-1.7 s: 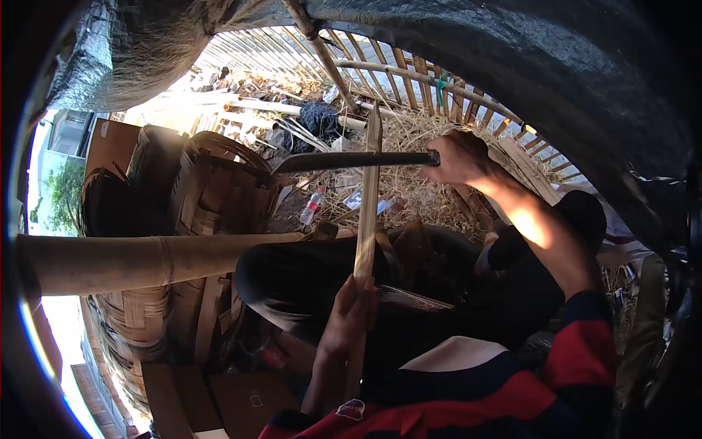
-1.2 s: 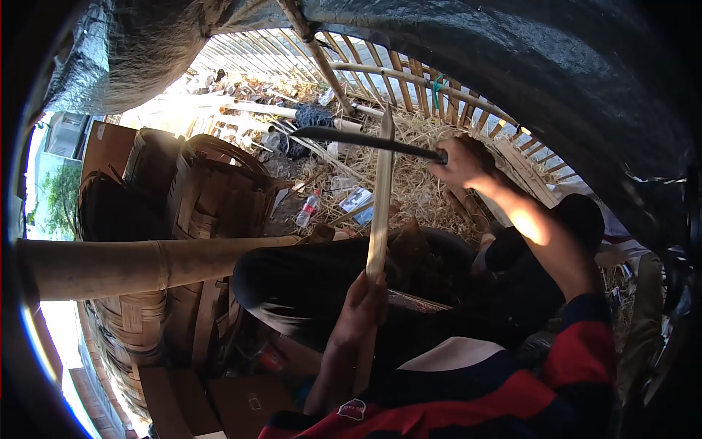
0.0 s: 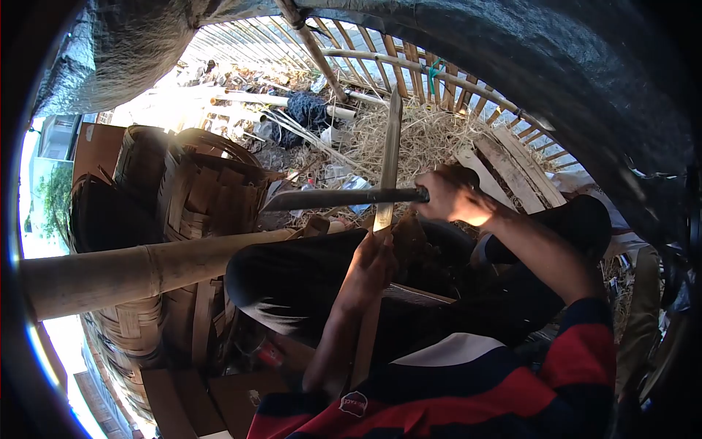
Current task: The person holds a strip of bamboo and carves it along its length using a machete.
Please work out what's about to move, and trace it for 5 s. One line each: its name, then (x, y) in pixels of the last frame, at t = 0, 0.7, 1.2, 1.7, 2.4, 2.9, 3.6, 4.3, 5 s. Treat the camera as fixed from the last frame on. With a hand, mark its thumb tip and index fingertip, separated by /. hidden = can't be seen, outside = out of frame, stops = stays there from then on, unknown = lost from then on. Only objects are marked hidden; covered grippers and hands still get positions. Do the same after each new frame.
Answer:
pointed bamboo strip: (383, 217) (389, 231) (391, 233) (398, 232) (400, 234) (391, 239) (397, 234) (403, 220) (397, 215)
machete with dark handle: (353, 198) (373, 176) (380, 163) (370, 207) (363, 228) (387, 173) (377, 218) (352, 240) (370, 234)
left hand: (391, 238)/(393, 243) (397, 252)/(397, 257) (398, 258)/(399, 261) (403, 257)/(402, 261) (409, 246)/(409, 246) (400, 257)/(400, 261) (404, 245)/(401, 255) (394, 245)/(402, 259) (388, 241)/(398, 256)
right hand: (421, 201)/(432, 193) (429, 191)/(439, 187) (432, 184)/(443, 179) (431, 203)/(442, 198) (424, 227)/(433, 214) (443, 189)/(453, 186) (437, 215)/(447, 204) (427, 236)/(438, 227) (434, 217)/(440, 207)

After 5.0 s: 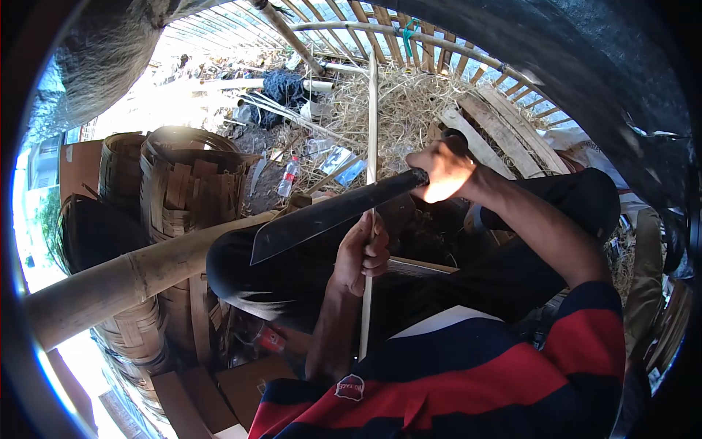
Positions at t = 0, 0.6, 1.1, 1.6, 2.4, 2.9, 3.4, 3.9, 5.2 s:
pointed bamboo strip: (371, 184) (361, 198) (372, 196) (377, 192) (389, 198) (375, 190) (373, 207) (383, 213) (412, 193)
machete with dark handle: (346, 207) (351, 146) (352, 128) (352, 152) (376, 119) (337, 212) (388, 111) (361, 201) (415, 19)
left hand: (364, 214)/(376, 229) (355, 224)/(366, 241) (363, 224)/(375, 243) (364, 227)/(377, 245) (381, 228)/(390, 246) (376, 214)/(382, 231) (373, 230)/(377, 246) (393, 224)/(392, 232) (406, 264)/(400, 259)
right hand: (414, 183)/(419, 172) (430, 157)/(433, 142) (428, 141)/(435, 131) (428, 139)/(433, 128) (450, 123)/(451, 109) (413, 208)/(419, 190) (445, 136)/(452, 131) (422, 194)/(430, 177) (445, 82)/(456, 57)

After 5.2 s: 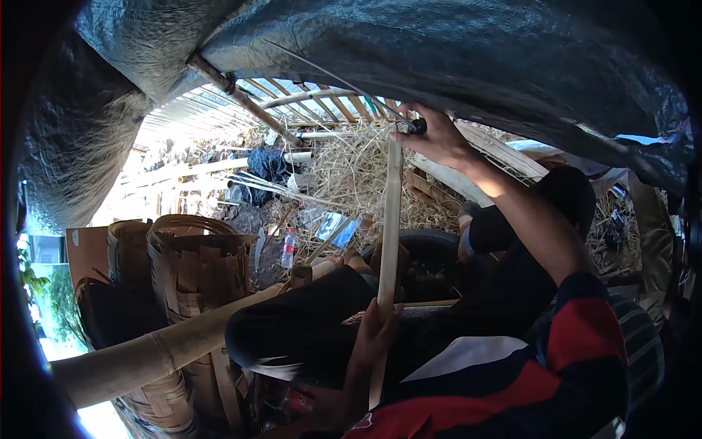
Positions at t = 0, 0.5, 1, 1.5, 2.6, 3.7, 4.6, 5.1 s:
pointed bamboo strip: (389, 247) (391, 245) (396, 244) (395, 245) (153, 287) (214, 241) (241, 241) (256, 265)
machete with dark handle: (356, 89) (345, 112) (352, 103) (354, 102) (273, 74) (300, 97) (298, 182) (305, 185)
left hand: (400, 309)/(395, 306) (402, 309)/(396, 306) (402, 310)/(396, 308) (403, 309)/(395, 310) (180, 319)/(198, 316) (223, 248)/(243, 224) (242, 235)/(260, 242) (237, 284)/(254, 259)
right hand: (396, 140)/(401, 113) (396, 153)/(396, 117) (398, 148)/(403, 114) (395, 149)/(405, 123) (353, 138)/(359, 81) (360, 170)/(363, 147) (350, 248)/(349, 218) (359, 239)/(364, 228)

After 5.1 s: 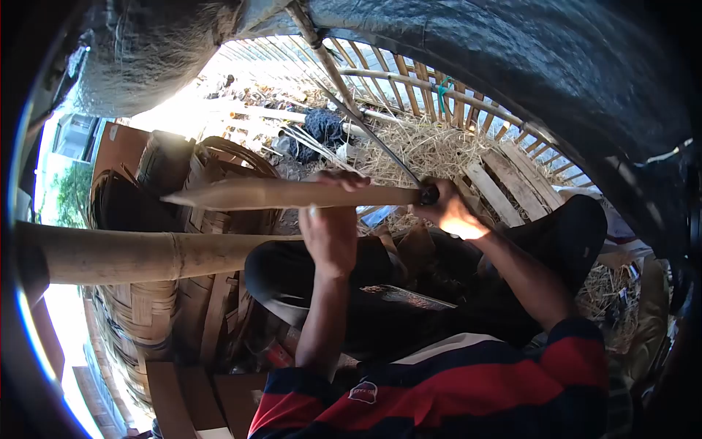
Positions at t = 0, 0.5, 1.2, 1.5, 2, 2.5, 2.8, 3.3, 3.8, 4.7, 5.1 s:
pointed bamboo strip: (318, 195) (368, 264) (387, 244) (369, 217) (382, 199) (374, 195) (382, 213) (387, 211) (401, 208) (398, 217) (396, 219)
machete with dark handle: (382, 145) (348, 194) (364, 191) (332, 238) (336, 218) (333, 249) (375, 188) (361, 234) (364, 235) (378, 201) (403, 176)
left hand: (310, 197)/(333, 182) (307, 310)/(339, 274) (370, 289)/(379, 302) (371, 263)/(373, 265) (383, 267)/(381, 257) (381, 269)/(376, 258) (383, 285)/(382, 265) (385, 281)/(385, 258) (393, 285)/(392, 270) (391, 286)/(386, 277) (386, 291)/(382, 277)
right hand: (413, 209)/(419, 202) (421, 216)/(418, 195) (428, 206)/(420, 178) (406, 252)/(405, 234) (402, 232)/(402, 220) (398, 242)/(400, 225) (427, 217)/(432, 208) (423, 236)/(427, 223) (428, 241)/(429, 229) (433, 227)/(439, 219) (443, 211)/(448, 205)

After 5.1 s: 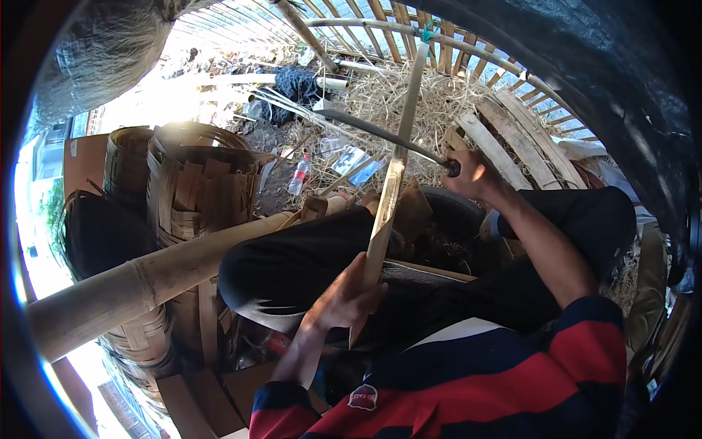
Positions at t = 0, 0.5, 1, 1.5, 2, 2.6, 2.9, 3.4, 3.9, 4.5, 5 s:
pointed bamboo strip: (389, 198) (382, 176) (392, 182) (382, 199) (395, 188) (394, 207) (391, 190) (391, 188) (392, 189) (391, 190) (381, 190)
machete with dark handle: (393, 138) (358, 190) (336, 241) (373, 172) (331, 242) (389, 146) (337, 213) (329, 271) (351, 195) (318, 276) (325, 271)
left hand: (385, 287)/(378, 269) (387, 275)/(381, 255) (387, 271)/(382, 244) (386, 277)/(380, 260) (395, 273)/(391, 242) (390, 285)/(387, 267) (396, 277)/(392, 248) (396, 276)/(391, 247) (398, 277)/(394, 243) (403, 273)/(395, 242) (394, 274)/(385, 241)
right hand: (444, 178)/(450, 171) (430, 204)/(432, 190) (413, 230)/(415, 213) (437, 190)/(440, 181) (410, 241)/(414, 227) (444, 180)/(448, 173) (417, 230)/(418, 213) (406, 256)/(411, 234) (423, 222)/(426, 206) (399, 272)/(406, 253) (403, 258)/(408, 240)

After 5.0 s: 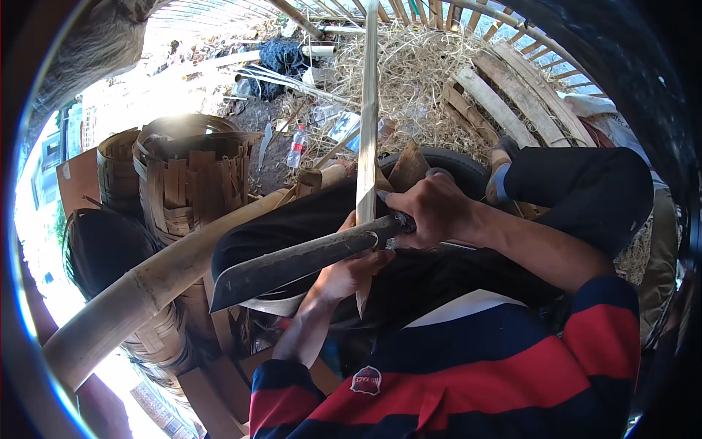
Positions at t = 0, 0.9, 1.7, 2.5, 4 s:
pointed bamboo strip: (367, 161) (385, 162) (396, 185) (421, 175) (389, 173)
machete with dark handle: (316, 255) (325, 245) (370, 134) (441, 76) (366, 153)
left hand: (389, 254)/(378, 216) (392, 255)/(388, 228) (400, 271)/(397, 244) (413, 269)/(407, 247) (383, 227)/(387, 222)
right hand: (399, 234)/(403, 213) (406, 225)/(409, 208) (435, 166)/(437, 153) (450, 110)/(458, 122) (431, 176)/(440, 166)

